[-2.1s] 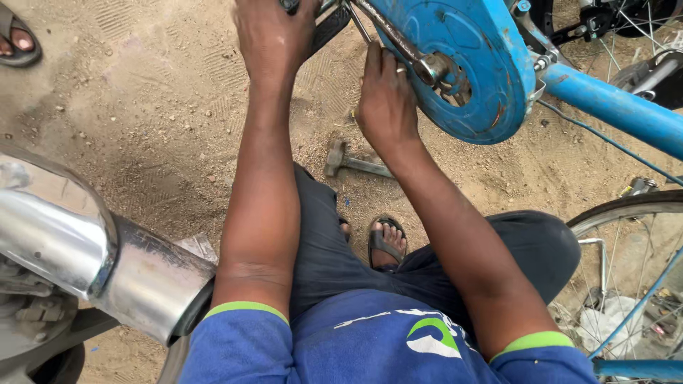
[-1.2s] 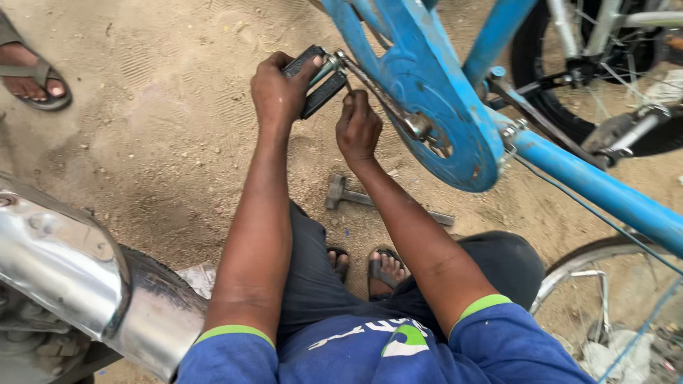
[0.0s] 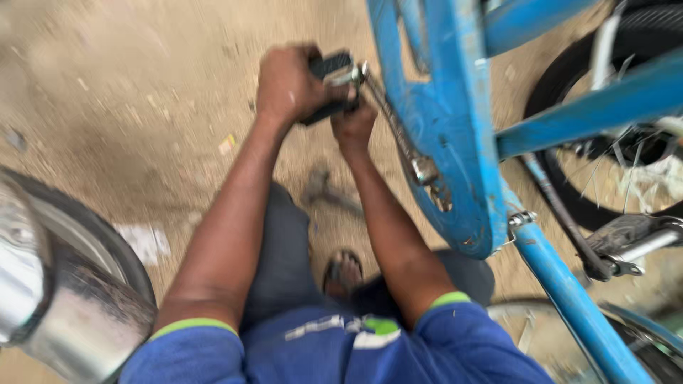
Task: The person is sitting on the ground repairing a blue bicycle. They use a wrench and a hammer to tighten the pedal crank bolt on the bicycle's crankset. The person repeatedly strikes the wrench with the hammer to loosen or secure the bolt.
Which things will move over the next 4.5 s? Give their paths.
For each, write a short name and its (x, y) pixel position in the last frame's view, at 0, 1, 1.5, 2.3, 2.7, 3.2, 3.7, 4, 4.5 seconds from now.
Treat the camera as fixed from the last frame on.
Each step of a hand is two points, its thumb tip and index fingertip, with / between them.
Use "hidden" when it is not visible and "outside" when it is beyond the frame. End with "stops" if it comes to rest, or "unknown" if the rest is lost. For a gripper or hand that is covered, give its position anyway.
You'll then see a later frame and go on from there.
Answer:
metal wrench: (356, 94) (373, 247) outside (529, 269) (587, 286) (628, 328) outside (634, 373) (432, 264)
metal-handled hammer: (336, 196) (336, 196) (336, 196) (336, 196) (336, 196) (363, 194) (388, 220) (401, 242) (394, 222)
left hand: (350, 90)/(320, 66) (288, 34)/(294, 50) (312, 81)/(294, 88) (338, 92)/(324, 90) (367, 220)/(375, 202) (349, 190)/(343, 187) (383, 231)/(375, 230) (402, 250)/(414, 240) (385, 217)/(389, 204)
right hand: (340, 101)/(345, 100) (374, 270)/(394, 267) outside (508, 283)/(518, 278) (552, 287)/(542, 276) (580, 322)/(585, 310) (601, 373)/(602, 356) (572, 360)/(581, 337) (418, 253)/(433, 256)

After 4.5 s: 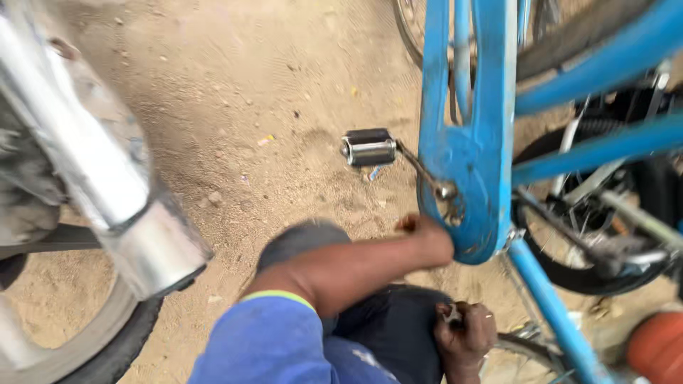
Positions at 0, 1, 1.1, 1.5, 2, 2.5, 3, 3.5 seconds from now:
metal wrench: (455, 316) (413, 335) (415, 341) (428, 353) outside outside outside hidden
metal-handled hammer: (399, 287) (385, 247) (388, 249) (394, 288) stops
left hand: (415, 263)/(419, 253) (384, 254)/(385, 245) (380, 255)/(383, 247) (383, 282)/(375, 257) outside unknown
right hand: (444, 302)/(457, 309) (401, 338)/(422, 337) (403, 343)/(423, 337) (432, 362)/(439, 347) outside outside unknown

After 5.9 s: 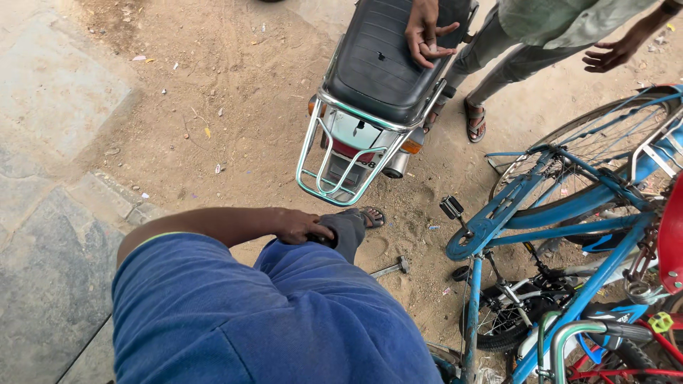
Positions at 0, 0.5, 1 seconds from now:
left hand: (306, 242)/(332, 237) (336, 242)/(334, 233) (326, 258)/(317, 246)

